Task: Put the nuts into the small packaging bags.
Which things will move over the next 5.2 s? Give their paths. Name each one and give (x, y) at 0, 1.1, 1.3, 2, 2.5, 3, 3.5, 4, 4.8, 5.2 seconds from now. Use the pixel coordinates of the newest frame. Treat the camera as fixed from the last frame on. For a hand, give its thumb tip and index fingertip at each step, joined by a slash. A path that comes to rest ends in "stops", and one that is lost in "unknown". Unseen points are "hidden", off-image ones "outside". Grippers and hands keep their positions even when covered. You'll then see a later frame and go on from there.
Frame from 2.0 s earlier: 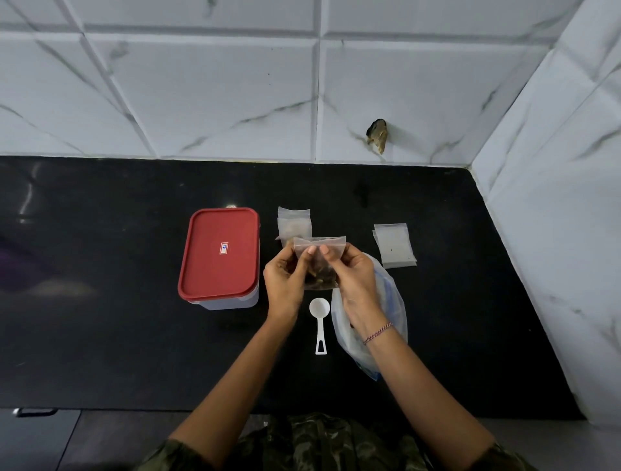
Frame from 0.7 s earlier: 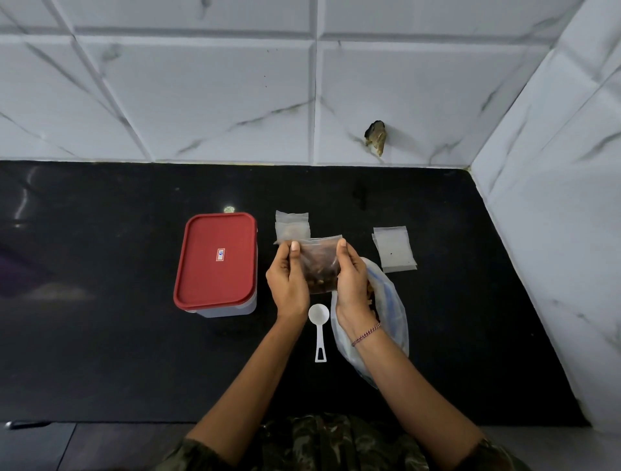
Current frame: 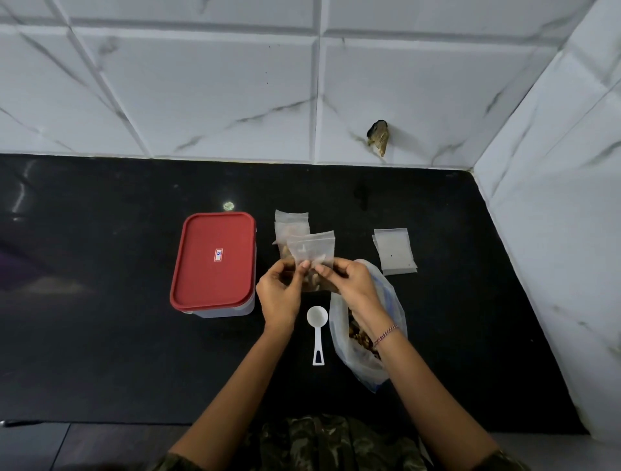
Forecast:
small clear zip bag of nuts: (312, 259) (295, 254) (295, 253) (292, 250) stops
small clear zip bag: (394, 250) (394, 250) (394, 250) (394, 250) (394, 250) (394, 250) (397, 247) (394, 233) (342, 240) (342, 257)
left hand: (307, 262)/(305, 263) (293, 268)/(284, 247) (294, 269)/(285, 248) (309, 280)/(290, 241) (321, 230)/(308, 204) (371, 231)/(374, 236) (377, 240)/(379, 239) (369, 218)/(374, 216) (330, 237)/(328, 227) (328, 245)/(330, 233)
right hand: (315, 267)/(314, 262) (306, 257)/(307, 254) (306, 250)/(302, 242) (299, 270)/(299, 238) (331, 235)/(338, 205) (398, 232)/(399, 218) (407, 234)/(410, 228) (401, 220)/(411, 208) (355, 251)/(352, 242) (344, 253)/(348, 247)

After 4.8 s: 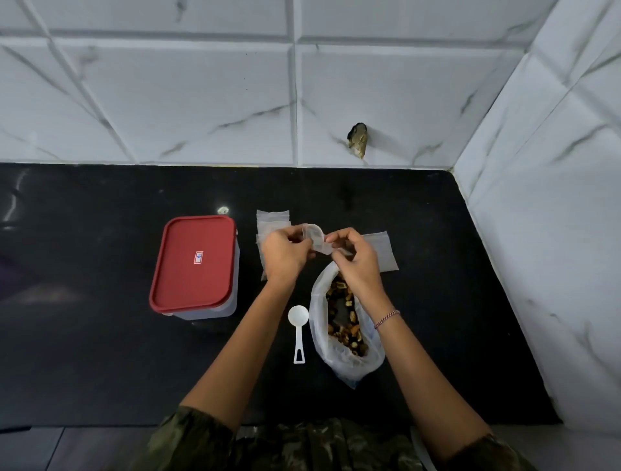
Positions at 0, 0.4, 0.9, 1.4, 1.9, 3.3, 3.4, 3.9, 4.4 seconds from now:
small clear zip bag: (318, 240) (318, 256) (308, 264) (300, 270) (295, 278) (277, 330) (286, 338) (306, 338) (309, 329)
white plastic measuring spoon: (299, 332) (299, 332) (299, 332) (299, 332) (299, 332) (344, 300) (360, 302) (347, 309) (351, 320)
left hand: (307, 237)/(306, 228) (304, 245)/(306, 233) (332, 292)/(300, 231) (316, 275)/(304, 254) (310, 277)/(305, 261) (303, 326)/(284, 316) (312, 337)/(294, 324) (336, 345)/(306, 330) (332, 337)/(318, 324)
right hand: (331, 250)/(327, 241) (319, 252)/(322, 246) (314, 256)/(300, 253) (297, 267)/(299, 250) (295, 267)/(302, 262) (339, 306)/(345, 284) (360, 311)/(364, 289) (349, 316)/(345, 298) (357, 315)/(353, 315)

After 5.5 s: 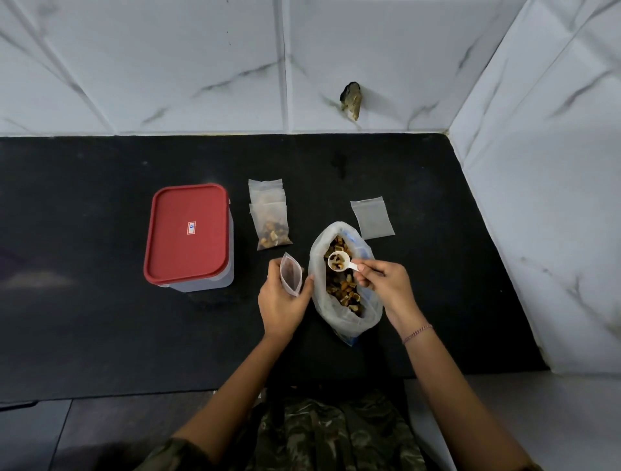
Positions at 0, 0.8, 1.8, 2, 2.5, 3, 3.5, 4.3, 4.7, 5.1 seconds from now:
small clear zip bag: (291, 275) (297, 257) (304, 264) (302, 265) (297, 267) (296, 268) (295, 268) (295, 262) (295, 262) (290, 263)
white plastic measuring spoon: (350, 265) (310, 253) (336, 244) (333, 246) (341, 259) (332, 258) (340, 273) (327, 250) (307, 258) (299, 265)
left hand: (315, 275)/(292, 266) (317, 257)/(294, 249) (334, 271)/(300, 256) (326, 273)/(299, 257) (321, 275)/(298, 263) (319, 275)/(297, 264) (322, 273)/(299, 262) (315, 261)/(292, 252) (313, 261)/(290, 253) (307, 265)/(283, 251)
right hand: (359, 267)/(354, 261) (318, 256)/(312, 242) (345, 262)/(334, 242) (345, 274)/(335, 257) (353, 258)/(342, 253) (339, 259)/(330, 253) (346, 274)/(342, 268) (339, 256)/(335, 247) (317, 257)/(314, 246) (312, 273)/(304, 270)

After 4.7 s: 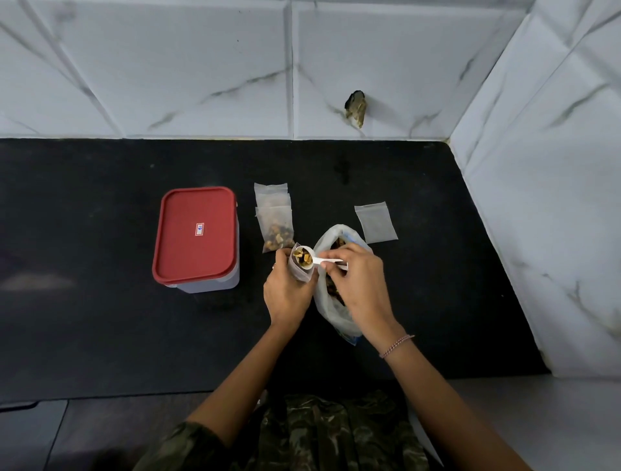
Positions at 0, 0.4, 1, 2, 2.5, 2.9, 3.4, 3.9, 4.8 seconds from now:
small clear zip bag: (302, 264) (297, 265) (293, 272) (302, 279) (301, 279) (300, 284) (298, 287) stops
white plastic measuring spoon: (315, 259) (308, 266) (357, 255) (341, 278) (342, 275) (355, 274) (355, 255) (341, 277) (336, 265)
left hand: (319, 264)/(297, 255) (314, 267)/(290, 253) (314, 274)/(289, 265) (321, 280)/(305, 275) (319, 279)/(304, 276) (317, 283)/(305, 278) (314, 287)/(301, 280) stops
right hand: (324, 258)/(321, 248) (320, 275)/(311, 272) (361, 256)/(367, 255) (342, 276)/(351, 273) (346, 273)/(356, 271) (365, 273)/(372, 272) (353, 256)/(359, 252) (344, 275)/(345, 275) (344, 266)/(338, 271)

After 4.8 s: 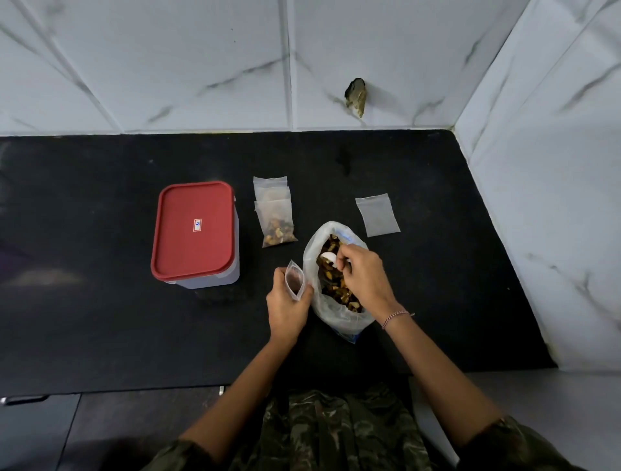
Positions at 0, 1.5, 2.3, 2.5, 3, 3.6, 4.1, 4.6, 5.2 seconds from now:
small clear zip bag: (295, 281) (295, 263) (286, 257) (275, 255) (251, 265) (264, 277) (276, 277) (285, 242) (285, 233)
white plastic measuring spoon: (336, 259) (320, 250) (300, 258) (310, 261) (291, 300) stops
left hand: (311, 281)/(299, 274) (317, 261)/(294, 245) (308, 259)/(281, 243) (294, 255)/(271, 241) (263, 271)/(260, 254) (272, 270)/(278, 246) (287, 245)/(290, 208) (271, 227)/(273, 230) (272, 217)/(273, 219)
right hand: (344, 260)/(338, 266) (332, 248)/(339, 251) (312, 272)/(308, 274) (312, 274)/(311, 271) (296, 307)/(287, 307) (293, 281)/(288, 276) (283, 251)/(274, 253) (295, 221)/(293, 226) (278, 217)/(278, 219)

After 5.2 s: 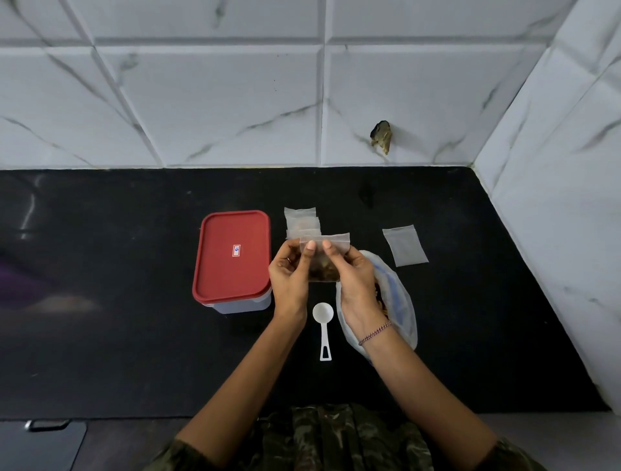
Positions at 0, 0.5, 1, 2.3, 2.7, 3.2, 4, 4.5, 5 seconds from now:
small clear zip bag: (324, 258) (327, 250) (326, 248) (313, 256) stops
left hand: (313, 243)/(314, 245) (315, 233)/(315, 235) (304, 229)/(316, 235) (303, 271)/(284, 243) (312, 285)/(283, 246) (314, 275)/(301, 244) (322, 262)/(305, 238) (363, 223)/(354, 209) (403, 233)/(387, 229)
right hand: (319, 243)/(317, 245) (336, 234)/(328, 234) (343, 229)/(332, 228) (325, 256)/(329, 253) (321, 254)/(326, 253) (320, 246)/(314, 221) (322, 257)/(312, 229) (371, 225)/(369, 205) (408, 234)/(422, 224)

